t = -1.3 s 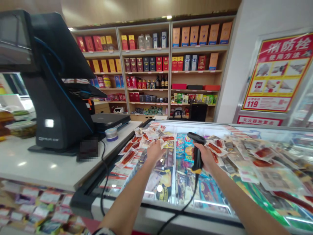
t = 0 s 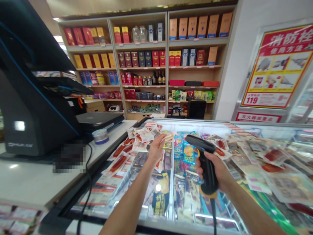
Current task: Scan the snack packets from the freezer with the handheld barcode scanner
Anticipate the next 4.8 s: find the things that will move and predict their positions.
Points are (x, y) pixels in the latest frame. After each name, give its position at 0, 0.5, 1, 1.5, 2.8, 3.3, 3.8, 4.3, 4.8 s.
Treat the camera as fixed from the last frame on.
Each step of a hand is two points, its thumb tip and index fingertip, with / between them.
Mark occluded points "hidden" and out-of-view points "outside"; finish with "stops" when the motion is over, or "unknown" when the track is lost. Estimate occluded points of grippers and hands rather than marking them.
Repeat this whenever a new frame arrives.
black and yellow barcode scanner: (206, 162) (208, 162) (204, 173) (205, 168) (206, 163) (203, 165) (201, 168) (200, 165) (199, 168)
yellow snack packet with white back: (167, 136) (167, 149) (164, 148) hidden (168, 150) (163, 141) stops
left hand: (164, 141)/(168, 138) (158, 146)/(163, 147) (155, 146)/(161, 146) unknown
right hand: (204, 152)/(197, 155) (203, 152)/(198, 157) (197, 159)/(195, 167) (200, 155)/(197, 164) (206, 152)/(199, 159) (202, 154)/(196, 160) (198, 156)/(195, 167) (194, 168)/(199, 177) (198, 177)/(195, 175)

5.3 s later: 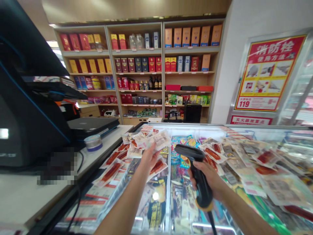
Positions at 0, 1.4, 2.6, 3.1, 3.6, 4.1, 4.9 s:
black and yellow barcode scanner: (198, 172) (200, 153) (201, 173) (201, 170) (202, 170) (198, 175) (199, 178)
yellow snack packet with white back: (159, 140) (184, 159) (164, 145) (160, 157) (165, 158) (159, 150) (159, 148)
left hand: (157, 143)/(154, 140) (181, 145)/(185, 147) (162, 141)/(162, 142) (173, 158)/(174, 158) (169, 153)/(169, 155) (160, 143)/(160, 143) (157, 141)/(156, 140)
right hand: (194, 162)/(191, 168) (195, 154)/(192, 152) (198, 159)/(191, 166) (199, 157)/(194, 164) (198, 157)/(193, 162) (195, 160)/(190, 170) (193, 164)/(191, 175)

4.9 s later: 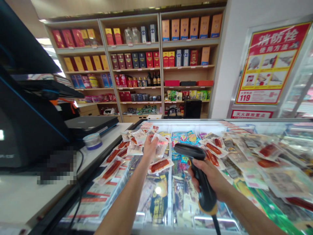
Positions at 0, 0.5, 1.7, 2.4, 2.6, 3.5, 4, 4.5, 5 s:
black and yellow barcode scanner: (200, 174) (226, 147) (197, 173) (214, 156) (210, 157) (199, 173) (198, 176) (207, 163) (204, 165)
yellow snack packet with white back: (159, 145) (206, 143) (199, 141) (199, 141) (199, 141) (199, 141) (199, 141) hidden hidden
red sausage packet: (160, 166) (160, 166) (161, 144) (190, 148) (186, 147) (186, 147) (186, 147) hidden hidden
small red sausage packet: (163, 140) (163, 140) (163, 140) (163, 140) (161, 139) (162, 149) (164, 149) (187, 151) (185, 148)
left hand: (157, 137)/(155, 137) (202, 136)/(194, 131) (160, 152)/(164, 142) (190, 155)/(190, 144) (173, 139)/(174, 135) (163, 155)/(164, 144) (164, 156)/(167, 144) (176, 143)/(175, 134) (143, 139)/(141, 136)
right hand: (194, 160)/(192, 171) (224, 138)/(219, 140) (191, 161)/(189, 169) (208, 146)/(206, 155) (206, 146)/(204, 154) (192, 163)/(191, 174) (190, 163)/(192, 175) (201, 152)/(199, 159) (199, 153)/(195, 161)

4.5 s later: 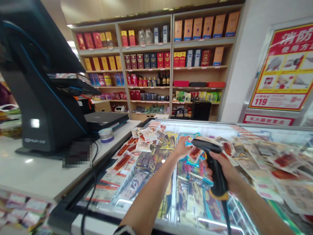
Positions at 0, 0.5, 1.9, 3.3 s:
clear and red snack packet: (148, 135) (151, 133) (149, 146) (193, 147)
left hand: (183, 144)/(183, 134) (151, 136)/(149, 133) (162, 144)/(157, 142) (187, 147)/(185, 139)
right hand: (209, 154)/(206, 161) (207, 155)/(202, 162) (215, 150)/(210, 155) (211, 152)/(208, 158)

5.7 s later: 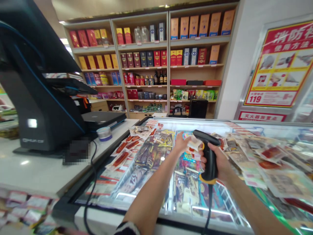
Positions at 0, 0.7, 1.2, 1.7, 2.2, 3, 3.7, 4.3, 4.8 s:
black and yellow barcode scanner: (209, 153) (199, 167) (196, 170) (201, 162) (210, 154) (200, 164) (200, 164) (197, 166) (199, 167)
red meat snack packet: (137, 144) (135, 152) (157, 148) (168, 145) (185, 145) hidden hidden hidden hidden
slim red sausage packet: hidden hidden hidden hidden (151, 135) (161, 141) (169, 140) (164, 138) (164, 137)
right hand: (208, 145)/(203, 147) (194, 157)/(190, 162) (190, 160)/(189, 171) (197, 153)/(194, 160) (208, 145)/(205, 152) (196, 153)/(192, 158) (197, 153)/(193, 159) (193, 155)/(191, 161) (192, 159)/(194, 167)

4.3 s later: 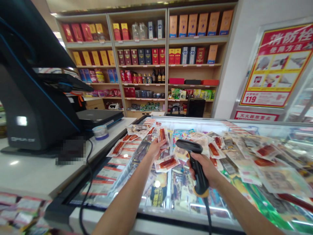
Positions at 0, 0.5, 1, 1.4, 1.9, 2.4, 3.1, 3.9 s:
black and yellow barcode scanner: (196, 164) (197, 165) (206, 157) (207, 155) (203, 157) (187, 153) (196, 153) (188, 160)
white-edged red sausage packet: (167, 163) (167, 163) (167, 163) (177, 163) (190, 164) hidden hidden hidden
slim red sausage packet: (162, 136) (162, 136) (171, 145) hidden hidden hidden hidden hidden
long red sausage packet: (117, 148) (117, 148) (117, 148) (117, 148) (117, 148) (117, 148) (117, 148) (130, 150)
left hand: (167, 140)/(165, 138) (165, 138)/(162, 137) (176, 147)/(174, 141) unknown
right hand: (192, 153)/(190, 159) (191, 158)/(193, 166) (201, 148)/(200, 154) (203, 147)/(199, 153) (200, 148)/(197, 156) (185, 142)/(182, 149) (193, 143)/(189, 148) (184, 150)/(182, 157)

